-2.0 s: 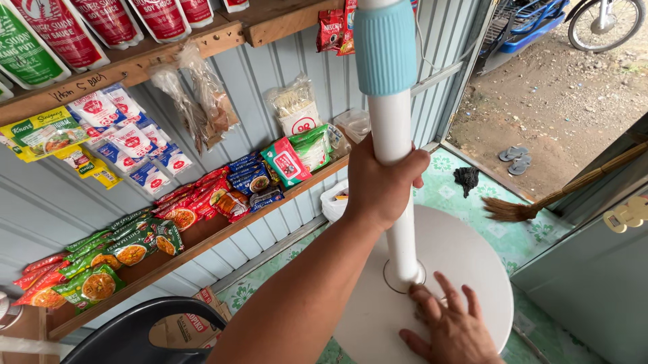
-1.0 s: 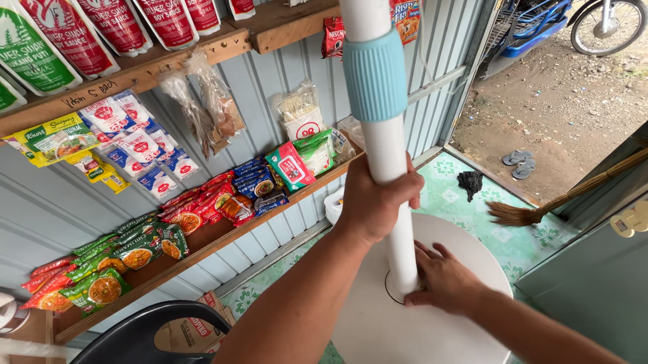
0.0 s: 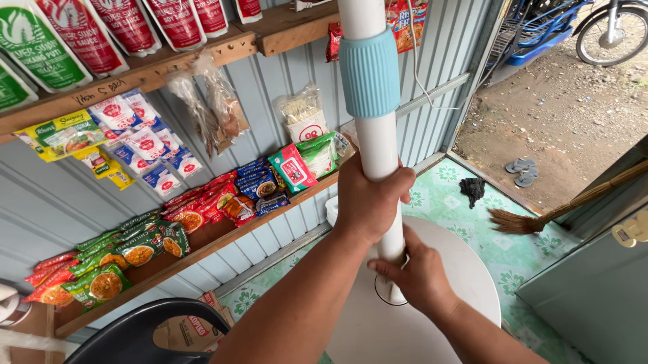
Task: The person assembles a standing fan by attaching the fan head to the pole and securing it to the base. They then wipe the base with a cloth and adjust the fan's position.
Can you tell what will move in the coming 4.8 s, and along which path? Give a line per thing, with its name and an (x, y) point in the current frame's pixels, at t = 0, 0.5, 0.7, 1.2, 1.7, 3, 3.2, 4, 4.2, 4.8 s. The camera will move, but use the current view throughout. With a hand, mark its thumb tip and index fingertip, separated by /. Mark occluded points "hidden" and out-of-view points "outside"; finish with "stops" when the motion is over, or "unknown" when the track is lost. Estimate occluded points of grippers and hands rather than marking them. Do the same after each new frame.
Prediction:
white fan stand with round base: (384, 202) (385, 200) (390, 200) (410, 198) (396, 199) (392, 202) (389, 201) (385, 199) (393, 198) (401, 209)
small dirty wiping cloth: hidden hidden hidden hidden (390, 298) (426, 262) (404, 279) (452, 328) (450, 304) (450, 302)
left hand: (407, 173)/(400, 177) (411, 173)/(402, 177) (417, 174)/(408, 176) (436, 180)/(427, 181) (425, 179)/(417, 180) (418, 179)/(412, 181) (417, 177)/(408, 178) (413, 176)/(407, 183) (421, 179)/(413, 185) (429, 195)/(420, 198)
right hand: (372, 265)/(391, 233) (385, 315)/(395, 260) (389, 311)/(392, 271) (383, 230)/(407, 201) (387, 303)/(388, 276) (420, 298)/(422, 268) (375, 320)/(407, 266) (445, 335)/(466, 292) (437, 334)/(456, 288) (408, 272)/(399, 247)

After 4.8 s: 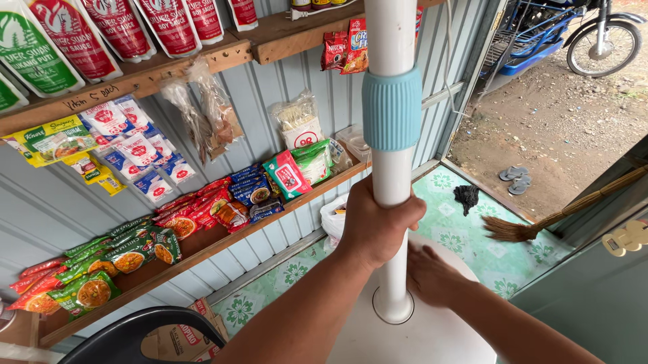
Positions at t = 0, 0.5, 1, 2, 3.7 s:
white fan stand with round base: (392, 217) (386, 214) (392, 211) (396, 206) (436, 219)
left hand: (420, 204)/(411, 208) (412, 206)/(404, 209) (418, 214)/(411, 209) (419, 185)/(410, 180) (461, 244)/(456, 234)
right hand: (402, 281)/(393, 255) (440, 341)/(435, 306) (410, 223)/(409, 229) (443, 319)/(466, 316) (473, 240)/(477, 234)

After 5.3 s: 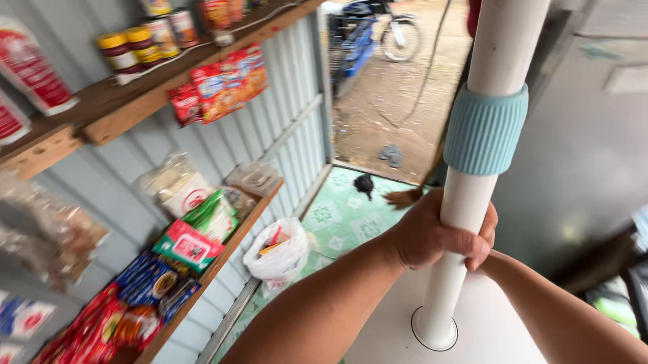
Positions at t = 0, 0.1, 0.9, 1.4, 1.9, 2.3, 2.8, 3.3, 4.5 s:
white fan stand with round base: (461, 227) (480, 241) outside outside outside outside outside outside outside
left hand: (481, 254)/(477, 243) (506, 266)/(501, 255) outside outside outside outside outside outside outside
right hand: (484, 247)/(487, 243) (474, 256)/(482, 259) outside outside outside outside outside outside outside

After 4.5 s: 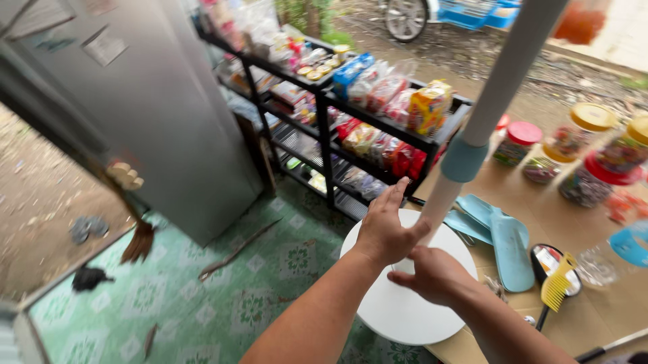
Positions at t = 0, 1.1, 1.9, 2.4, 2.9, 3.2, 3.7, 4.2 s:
white fan stand with round base: (435, 212) (406, 247) stops
pink and teal wet wipes pack: hidden outside outside outside outside outside (152, 330) (282, 291)
left hand: (426, 222)/(402, 178) (61, 319)/(30, 311) outside outside outside outside (87, 348)/(101, 347) (238, 294)/(244, 297)
right hand: (393, 278)/(399, 260) (134, 346)/(135, 308) outside outside outside outside outside/(106, 355) (262, 322)/(263, 311)

